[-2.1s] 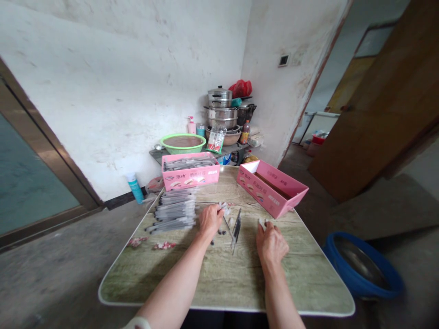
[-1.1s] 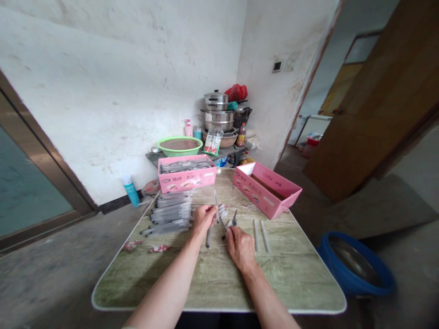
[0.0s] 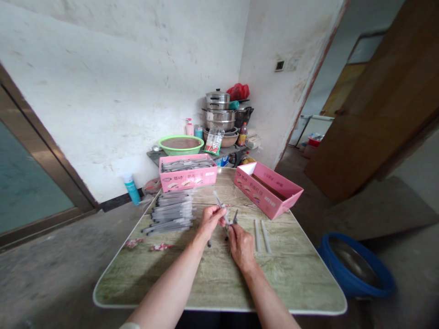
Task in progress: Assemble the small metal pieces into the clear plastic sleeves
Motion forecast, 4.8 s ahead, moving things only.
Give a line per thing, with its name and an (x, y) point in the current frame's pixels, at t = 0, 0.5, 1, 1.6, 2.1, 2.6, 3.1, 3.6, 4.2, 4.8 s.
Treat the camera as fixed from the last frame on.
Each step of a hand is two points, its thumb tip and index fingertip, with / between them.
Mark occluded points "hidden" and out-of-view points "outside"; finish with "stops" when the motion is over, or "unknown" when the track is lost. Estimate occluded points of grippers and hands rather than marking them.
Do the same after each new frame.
translucent plastic pen barrel: (221, 207) (221, 207) (221, 207) (221, 207) (221, 207) (221, 207) (216, 205) (216, 205) (192, 196) (227, 210)
left hand: (227, 209)/(226, 212) (227, 209)/(226, 213) (227, 209)/(227, 213) (227, 209)/(226, 212) (228, 209)/(227, 213) (228, 209)/(227, 213) (224, 206)/(223, 211) (225, 207)/(224, 212) (202, 196)/(205, 199) (227, 209)/(231, 207)
right hand: (231, 228)/(228, 231) (230, 228)/(228, 231) (229, 227)/(228, 232) (229, 227)/(229, 231) (229, 227)/(227, 232) (228, 228)/(229, 231) (234, 228)/(233, 232) (243, 227)/(244, 228) (234, 233)/(235, 240) (234, 227)/(231, 236)

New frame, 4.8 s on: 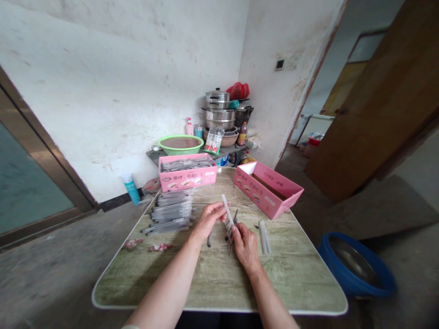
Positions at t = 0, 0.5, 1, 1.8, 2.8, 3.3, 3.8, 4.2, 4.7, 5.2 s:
translucent plastic pen barrel: (227, 210) (231, 219) (227, 223) (231, 219) (243, 228) (248, 229) stops
translucent plastic pen barrel: (209, 238) (209, 238) (209, 238) (209, 238) (210, 229) (217, 209) stops
left hand: (226, 209)/(231, 207) (228, 210)/(232, 210) (224, 207)/(225, 211) (221, 204)/(222, 209) (215, 220)/(214, 215) (218, 203)/(217, 199) (218, 203)/(221, 202) (219, 203)/(219, 207) stops
right hand: (234, 227)/(231, 236) (234, 225)/(225, 233) (228, 227)/(228, 237) (235, 228)/(234, 231) (252, 225)/(252, 230) (229, 230)/(229, 243) (230, 229)/(229, 241) (229, 229)/(230, 239) stops

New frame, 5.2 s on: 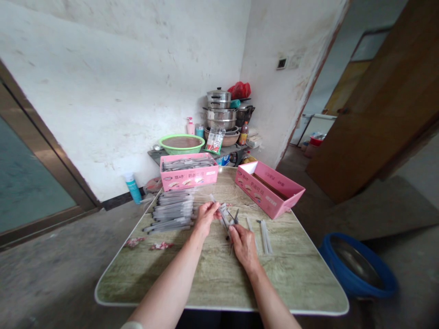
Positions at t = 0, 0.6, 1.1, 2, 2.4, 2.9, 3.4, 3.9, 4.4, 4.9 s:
translucent plastic pen barrel: (218, 209) (218, 209) (218, 209) (216, 207) (215, 207) (215, 207) (221, 210) (228, 213) (229, 221) (227, 222)
right hand: (231, 228)/(229, 236) (231, 228)/(228, 236) (231, 228)/(229, 235) (231, 229)/(231, 235) (246, 228)/(248, 230) (232, 231)/(229, 234) (238, 233)/(238, 237) (235, 226)/(232, 235) (232, 226)/(226, 235) (232, 227)/(231, 237)

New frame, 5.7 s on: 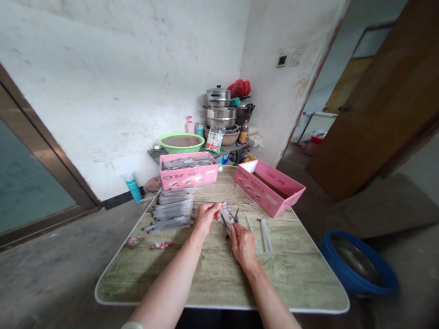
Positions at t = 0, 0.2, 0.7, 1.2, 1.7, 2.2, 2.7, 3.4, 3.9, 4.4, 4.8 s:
translucent plastic pen barrel: (226, 221) (226, 221) (226, 221) (226, 220) (226, 220) (226, 220) (227, 221) (228, 219) (229, 219) (231, 221) (245, 218)
right hand: (231, 226)/(230, 235) (231, 227)/(230, 233) (230, 227)/(229, 234) (231, 225)/(229, 234) (232, 224)/(229, 233) (230, 226)/(230, 234) (231, 226)/(230, 233) (231, 223)/(229, 235) (232, 221)/(224, 231) (234, 226)/(232, 232) (246, 221)/(245, 226)

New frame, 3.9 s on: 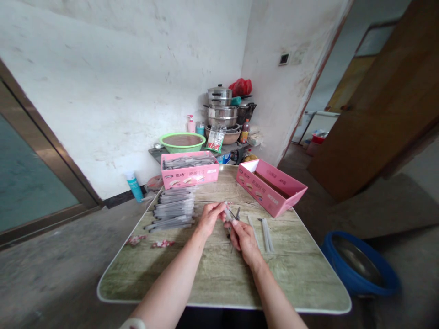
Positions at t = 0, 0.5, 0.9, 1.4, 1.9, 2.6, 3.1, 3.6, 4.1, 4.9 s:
translucent plastic pen barrel: (230, 218) (232, 220) (246, 217) (238, 218) (247, 221) stops
left hand: (226, 204)/(229, 209) (218, 199)/(220, 203) (222, 208)/(221, 211) (236, 214)/(238, 217) (219, 199)/(220, 204) (205, 195)/(208, 198) (201, 195)/(204, 197) (217, 199)/(218, 203) (210, 201)/(209, 200) (211, 201)/(210, 201)
right hand: (233, 221)/(225, 230) (235, 225)/(233, 231) (247, 221)/(246, 225) (238, 223)/(236, 225) (249, 222)/(247, 225) (239, 227)/(238, 232) (242, 228)/(239, 231) (241, 226)/(238, 229) (241, 225)/(243, 218) (254, 228)/(256, 232)

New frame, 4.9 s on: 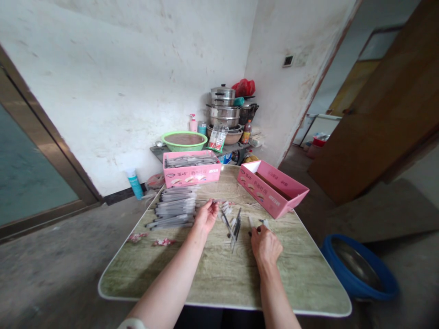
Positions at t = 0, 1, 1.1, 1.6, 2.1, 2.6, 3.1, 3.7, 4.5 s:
translucent plastic pen barrel: (250, 224) (250, 222) (250, 222) (236, 216) stops
left hand: (213, 201)/(212, 200) (214, 200)/(214, 201) (217, 201)/(218, 202) (229, 205)/(230, 207) stops
right hand: (256, 229)/(257, 233) (249, 224)/(248, 226) (248, 223)/(246, 225) (245, 224)/(243, 221) (244, 224)/(244, 222) (245, 223)/(245, 223) (248, 220)/(243, 229) stops

